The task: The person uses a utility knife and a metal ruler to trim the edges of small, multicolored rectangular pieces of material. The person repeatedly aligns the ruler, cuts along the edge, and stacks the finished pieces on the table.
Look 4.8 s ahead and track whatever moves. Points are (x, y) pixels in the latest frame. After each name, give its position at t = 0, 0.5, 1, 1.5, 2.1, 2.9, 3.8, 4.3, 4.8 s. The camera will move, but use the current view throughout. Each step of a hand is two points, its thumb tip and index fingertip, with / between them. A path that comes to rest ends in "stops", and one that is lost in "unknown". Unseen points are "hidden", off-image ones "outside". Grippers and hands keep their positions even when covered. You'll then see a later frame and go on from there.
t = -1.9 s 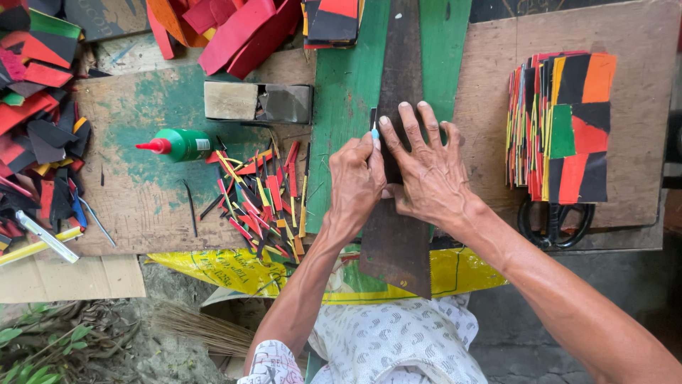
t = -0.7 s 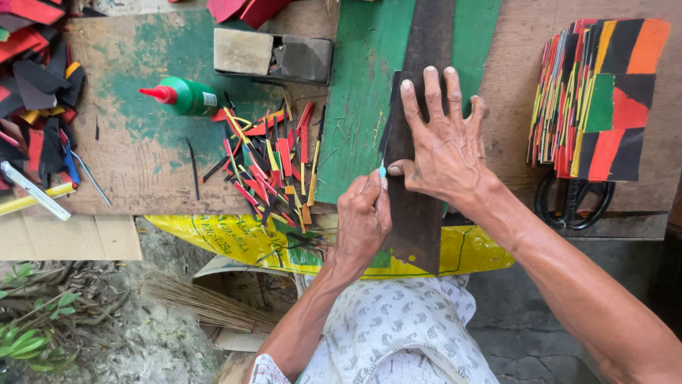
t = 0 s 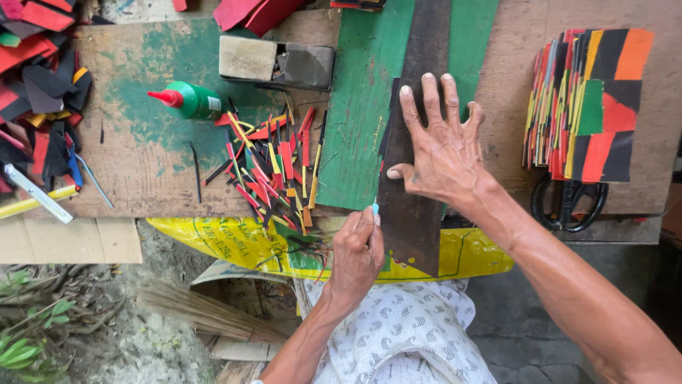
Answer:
light blue utility knife: (375, 210) (374, 213) (390, 118) (398, 98) (393, 117) (384, 170) (373, 212) (389, 114) (396, 98)
left hand: (374, 222)/(376, 210) (373, 227)/(374, 207) (390, 128)/(395, 120) (398, 101)/(397, 105) (393, 125)/(392, 128) (384, 181)/(384, 174) (374, 224)/(374, 206) (389, 124)/(394, 115) (398, 101)/(396, 105)
right hand: (391, 174)/(407, 86) (389, 177)/(409, 82) (404, 164)/(408, 80) (404, 161)/(411, 80) (410, 160)/(406, 81) (397, 174)/(408, 82) (390, 177)/(406, 87) (403, 167)/(407, 81) (404, 166)/(411, 80)

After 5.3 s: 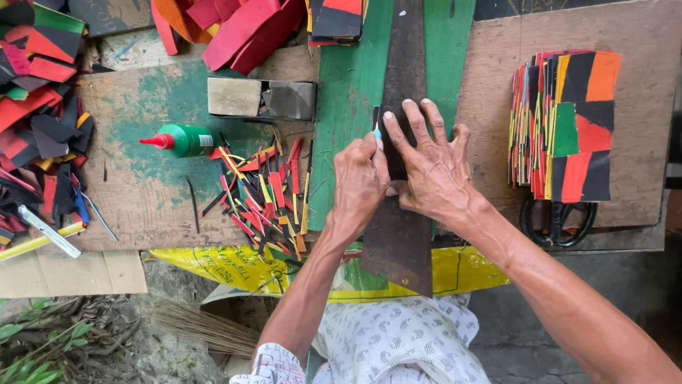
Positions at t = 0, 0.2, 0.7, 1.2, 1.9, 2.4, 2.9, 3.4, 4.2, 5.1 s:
light blue utility knife: (377, 137) (376, 147) (369, 192) (370, 203) (355, 233) (366, 109) (362, 101) (376, 130) (378, 124) (340, 153)
left hand: (377, 146)/(379, 147) (375, 158)/(377, 157) (370, 205)/(372, 198) (371, 215)/(372, 204) (355, 244)/(357, 231) (374, 112)/(370, 107) (369, 100)/(364, 106) (378, 139)/(384, 135) (379, 134)/(381, 137) (348, 154)/(344, 163)
right hand: (396, 191)/(388, 117) (398, 190)/(387, 118) (388, 195)/(376, 126) (387, 202)/(374, 129) (382, 201)/(373, 127) (383, 199)/(391, 114) (379, 197)/(392, 110) (399, 185)/(391, 109) (401, 182)/(392, 106) (388, 189)/(389, 108)

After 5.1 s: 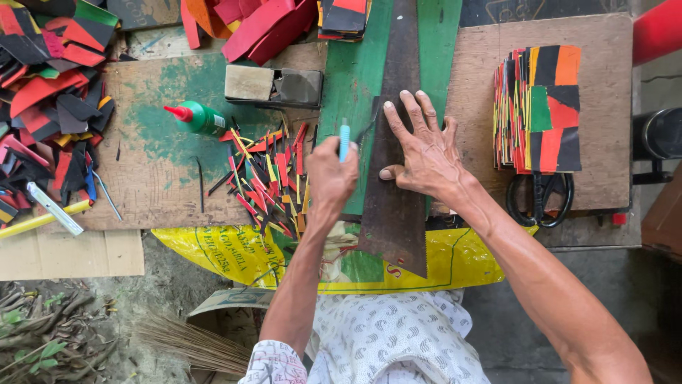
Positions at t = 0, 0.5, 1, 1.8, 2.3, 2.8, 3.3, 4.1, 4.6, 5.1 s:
light blue utility knife: (344, 142) (322, 231) (311, 233) (305, 231) (318, 226) (328, 225) (344, 219) (339, 215) (338, 212) (328, 228)
dark tapered metal blade ruler: (397, 157) (397, 157) (366, 153) (363, 164) (376, 157) (384, 166) (400, 157) (396, 146) (394, 156) (385, 182)
black patchwork piece with pink stripe and green patch: hidden hidden (394, 154) (565, 171) (582, 108) (570, 134) stops
black patchwork piece with red end: (345, 15) (345, 15) (345, 15) (345, 15) (345, 15) (345, 15) outside outside outside outside
thin black offcut strip: (365, 130) (316, 136) stops
left hand: (352, 141)/(347, 152) (339, 227)/(335, 229) (322, 230)/(330, 224) (319, 227)/(324, 222) (332, 219)/(334, 218) (342, 219)/(347, 221) (359, 215)/(361, 214) (353, 210)/(357, 210) (356, 211)/(356, 205) (347, 227)/(346, 217)
right hand: (385, 178)/(388, 103) (382, 176)/(390, 106) (421, 122)/(425, 93) (595, 72)/(645, 34) (538, 97)/(637, 21) (548, 38)/outside (362, 15)/outside outside outside outside

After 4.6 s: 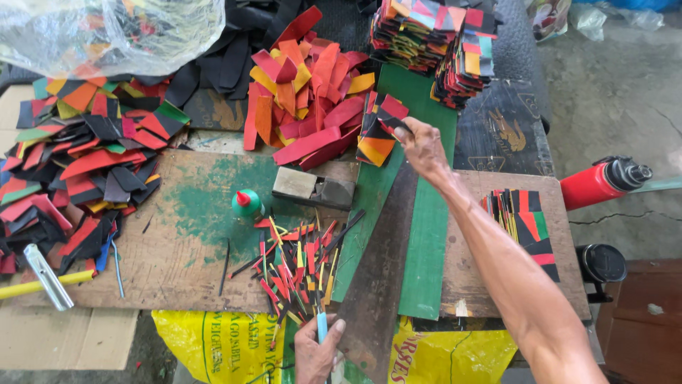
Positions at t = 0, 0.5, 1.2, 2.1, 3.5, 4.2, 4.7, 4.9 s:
light blue utility knife: (322, 326) (311, 344) (262, 371) (235, 373) (327, 372) (343, 348) (343, 338) (342, 337)
dark tapered metal blade ruler: (382, 272) (374, 293) (338, 293) (311, 274) (391, 291) (391, 273) stops
black patchwork piece with red end: (392, 115) (384, 125) (395, 112) (400, 266) (375, 241) stops
patchwork piece with orange and yellow end: (376, 139) (384, 153) (375, 161) stops
left hand: (342, 326)/(338, 321) (332, 342)/(329, 332) (286, 362)/(287, 358) (258, 364)/(258, 353) (349, 364)/(349, 357) (360, 338)/(361, 337) (360, 331)/(358, 327) (359, 329)/(358, 332)
right hand: (399, 131)/(404, 139) (403, 142)/(394, 136) (411, 108)/(406, 106) (390, 309)/(406, 273) (436, 269)/(440, 249) (383, 249)/(390, 224) stops

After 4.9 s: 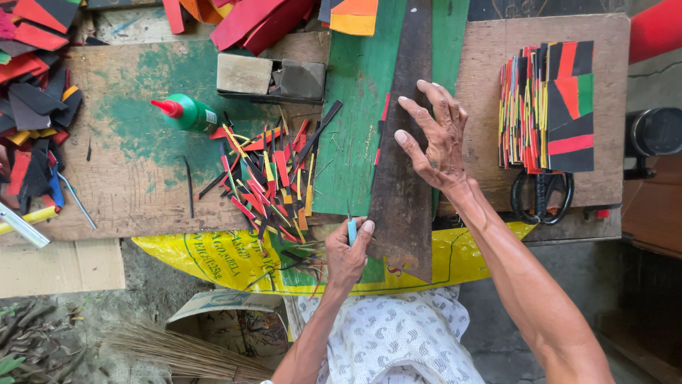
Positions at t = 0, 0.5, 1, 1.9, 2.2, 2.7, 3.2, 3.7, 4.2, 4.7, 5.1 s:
light blue utility knife: (353, 230) (352, 231) (353, 232) (352, 233) (352, 232) (351, 232) (352, 232) (351, 233) (312, 211) (380, 124) (383, 116)
left hand: (369, 223)/(371, 223) (369, 224)/(371, 225) (368, 225)/(371, 228) (372, 227)/(371, 226) (371, 225)/(372, 226) (369, 224)/(372, 227) (369, 225)/(372, 230) (368, 225)/(371, 230) (316, 216)/(326, 209) (384, 130)/(385, 124) (385, 117)/(384, 122)
right hand: (397, 135)/(403, 101) (396, 136)/(402, 103) (397, 135)/(401, 103) (399, 134)/(400, 104) (398, 135)/(400, 105) (391, 144)/(400, 104) (381, 182)/(400, 102) (377, 182)/(395, 104) (381, 180)/(394, 102) (399, 174)/(394, 100) (394, 176)/(395, 99)

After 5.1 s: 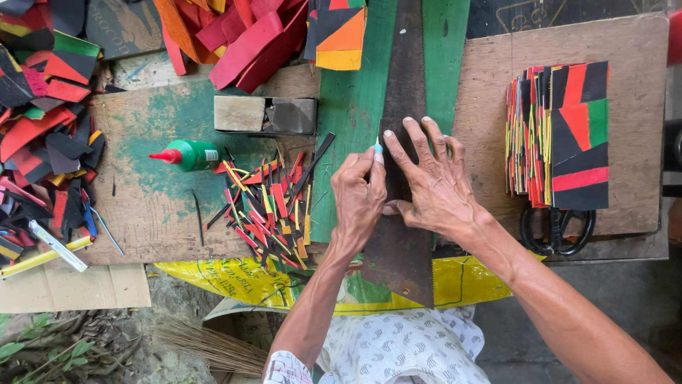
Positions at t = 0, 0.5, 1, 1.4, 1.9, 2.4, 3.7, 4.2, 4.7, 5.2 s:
light blue utility knife: (378, 153) (378, 151) (377, 155) (376, 179) (373, 210) (364, 262) (288, 164) (294, 161) (274, 150) (294, 156)
left hand: (379, 154)/(380, 158) (379, 156)/(381, 157) (379, 167)/(379, 167) (377, 188)/(377, 183) (373, 222)/(375, 215) (364, 274)/(365, 258) (282, 156)/(296, 178) (289, 156)/(300, 172) (277, 147)/(292, 170) (286, 148)/(300, 168)
right hand: (394, 210)/(389, 135) (397, 208)/(388, 137) (400, 204)/(386, 137) (394, 206)/(388, 134) (384, 218)/(389, 134) (379, 222)/(389, 139) (380, 224)/(383, 135) (380, 219)/(392, 126) (379, 211)/(393, 125) (379, 209)/(393, 123)

